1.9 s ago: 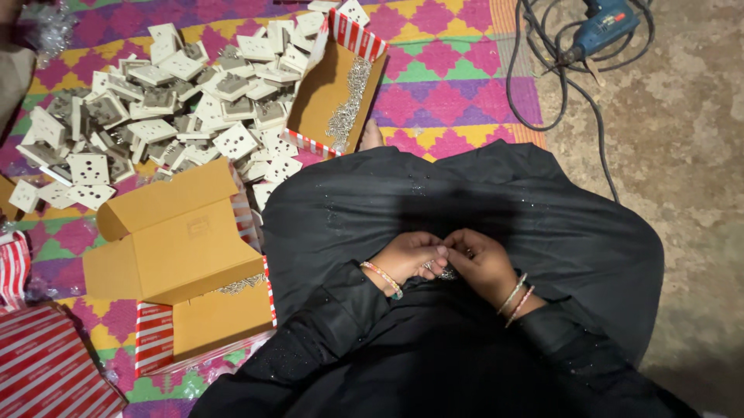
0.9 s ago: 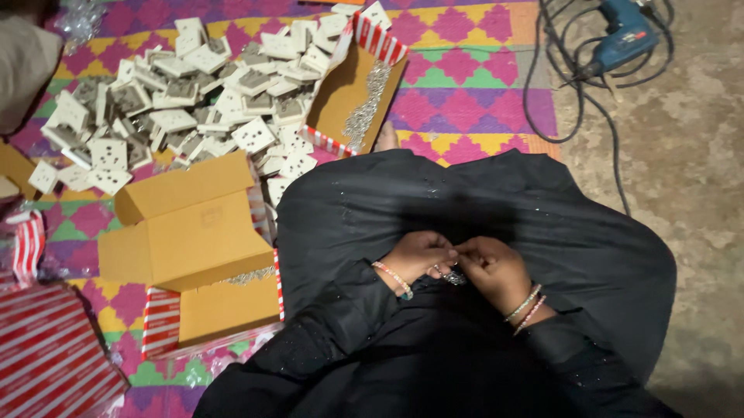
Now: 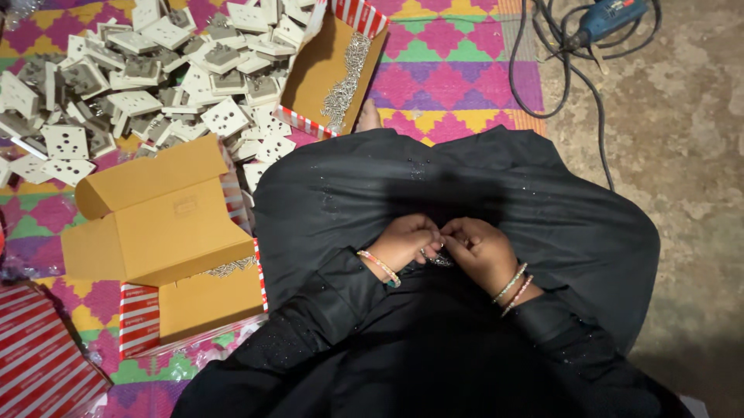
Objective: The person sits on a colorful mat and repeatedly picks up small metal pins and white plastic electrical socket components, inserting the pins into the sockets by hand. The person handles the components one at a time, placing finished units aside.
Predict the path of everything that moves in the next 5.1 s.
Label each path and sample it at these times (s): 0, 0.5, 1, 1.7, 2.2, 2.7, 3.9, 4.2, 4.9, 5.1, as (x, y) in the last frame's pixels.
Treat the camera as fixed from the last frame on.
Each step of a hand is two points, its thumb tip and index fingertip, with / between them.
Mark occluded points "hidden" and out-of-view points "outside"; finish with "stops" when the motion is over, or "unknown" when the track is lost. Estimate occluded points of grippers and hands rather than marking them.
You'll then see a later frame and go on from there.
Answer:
handful of small metal pins: (429, 251) (429, 249) (432, 248) (433, 240) (434, 239) (440, 242) (444, 230) stops
left hand: (434, 234)/(437, 240) (434, 234)/(438, 239) (436, 230)/(437, 236) (438, 219)/(440, 222) (438, 217)/(440, 220) (444, 216)/(447, 223) (444, 206)/(447, 218) (445, 207)/(446, 222) (447, 203)/(444, 219) (448, 200)/(448, 209)
right hand: (446, 239)/(444, 233) (449, 237)/(445, 231) (452, 234)/(449, 226) (453, 231)/(451, 227) (451, 231)/(452, 227) (455, 230)/(455, 226) (462, 224)/(464, 220) (463, 224)/(463, 220) (483, 210)/(478, 205) (465, 217)/(461, 212)

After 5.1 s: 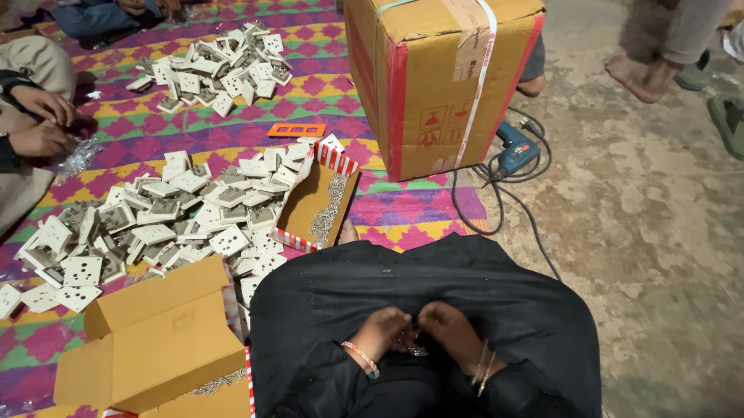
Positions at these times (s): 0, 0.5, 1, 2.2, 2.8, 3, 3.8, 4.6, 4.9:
handful of small metal pins: (408, 338) (402, 332) (402, 331) (406, 322) stops
left hand: (408, 313)/(410, 323) (409, 305)/(414, 307) (414, 313)/(416, 318) (412, 314)/(412, 316) (411, 307)/(411, 313) (412, 308)/(414, 313) (413, 304)/(414, 310) stops
right hand: (422, 321)/(418, 319) (407, 330)/(414, 330) (414, 317)/(413, 319) (418, 322)/(415, 319) (421, 318)/(416, 315) (421, 317)/(417, 315) (423, 315)/(420, 313) stops

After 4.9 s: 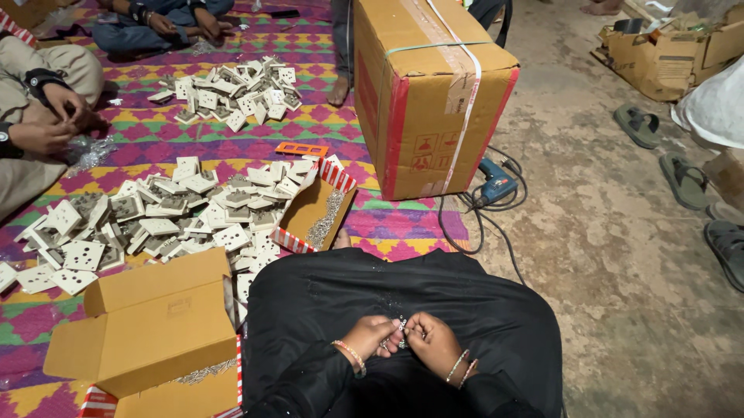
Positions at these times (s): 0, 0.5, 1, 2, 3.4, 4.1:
left hand: (396, 320)/(398, 331) (399, 326)/(397, 332) (397, 324)/(395, 334) (401, 322)/(398, 330) (409, 319)/(411, 330) (415, 328)/(414, 332)

